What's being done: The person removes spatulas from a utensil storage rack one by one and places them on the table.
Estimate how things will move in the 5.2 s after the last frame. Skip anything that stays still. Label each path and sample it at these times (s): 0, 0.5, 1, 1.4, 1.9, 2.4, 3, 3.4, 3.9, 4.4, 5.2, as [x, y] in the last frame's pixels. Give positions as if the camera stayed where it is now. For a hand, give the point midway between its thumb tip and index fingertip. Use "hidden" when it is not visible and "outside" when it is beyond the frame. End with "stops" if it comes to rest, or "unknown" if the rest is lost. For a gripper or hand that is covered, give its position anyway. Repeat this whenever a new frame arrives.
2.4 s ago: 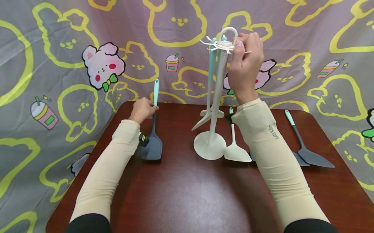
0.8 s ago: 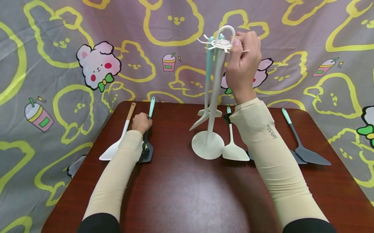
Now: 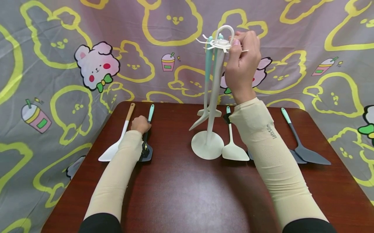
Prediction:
dark gray spatula with mint handle: [147, 133] [147, 134] [132, 152] stops
off-white spatula with mint handle: [209, 112] [209, 112] [209, 112] [209, 112] [209, 112] [209, 112] [209, 112] [209, 112] [209, 112] [209, 112] [202, 97]
left hand: [147, 127] [146, 128] [144, 126] [148, 112] [162, 103] [169, 108] [170, 111] [171, 112] [175, 111] [177, 111] [178, 114]
right hand: [235, 45] [235, 44] [235, 44] [236, 44] [231, 43] [230, 43] [231, 42] [233, 43] [233, 38] [226, 47] [247, 44]

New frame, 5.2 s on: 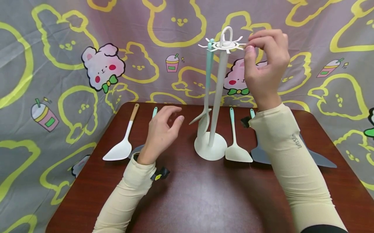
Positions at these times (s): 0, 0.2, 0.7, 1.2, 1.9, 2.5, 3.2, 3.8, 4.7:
off-white spatula with mint handle: [207, 93] [208, 94] [212, 97] stops
left hand: [182, 114] [182, 115] [182, 116] [183, 116] [183, 119] [186, 121] stops
right hand: [250, 45] [254, 43] [248, 38] [233, 48] [234, 50] [236, 47] [233, 46] stops

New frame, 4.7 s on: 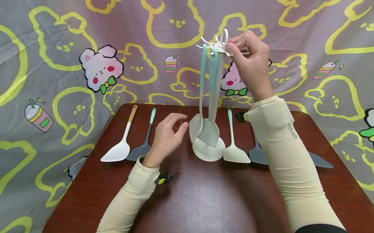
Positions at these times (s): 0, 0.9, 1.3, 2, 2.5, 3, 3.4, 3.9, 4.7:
left hand: [187, 121] [185, 103] [190, 87] [203, 79] [205, 83] [204, 85] [203, 86] [203, 85] [200, 83]

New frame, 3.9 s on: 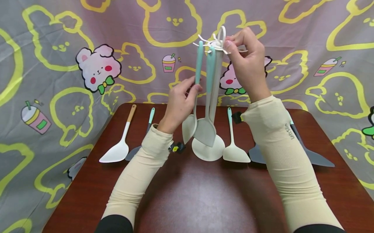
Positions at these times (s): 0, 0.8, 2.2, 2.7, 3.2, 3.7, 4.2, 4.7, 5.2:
off-white spatula with mint handle: [196, 94] [193, 93] [182, 93] [180, 94] [176, 94] [171, 103] [171, 113] [168, 121] [167, 126]
left hand: [201, 84] [198, 83] [186, 81] [183, 81] [179, 80] [174, 85] [173, 97] [171, 105] [170, 110]

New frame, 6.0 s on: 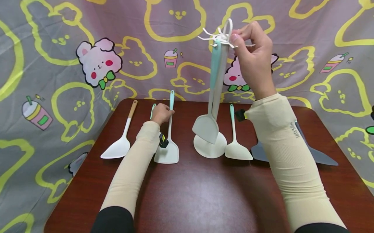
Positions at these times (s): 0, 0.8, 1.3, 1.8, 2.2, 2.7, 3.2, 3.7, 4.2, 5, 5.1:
left hand: [173, 113] [172, 119] [170, 122] [170, 124] [169, 124] [170, 123] [166, 123] [169, 112] [175, 106] [193, 95] [196, 94]

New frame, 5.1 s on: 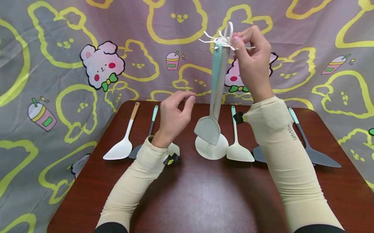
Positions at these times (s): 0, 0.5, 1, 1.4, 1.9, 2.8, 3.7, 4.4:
off-white spatula with mint handle: [213, 95] [213, 95] [213, 96] [214, 96] [213, 97] [211, 98] [209, 98] [205, 98]
left hand: [195, 96] [206, 98] [213, 98] [215, 99] [213, 100] [213, 101] [211, 101] [208, 103]

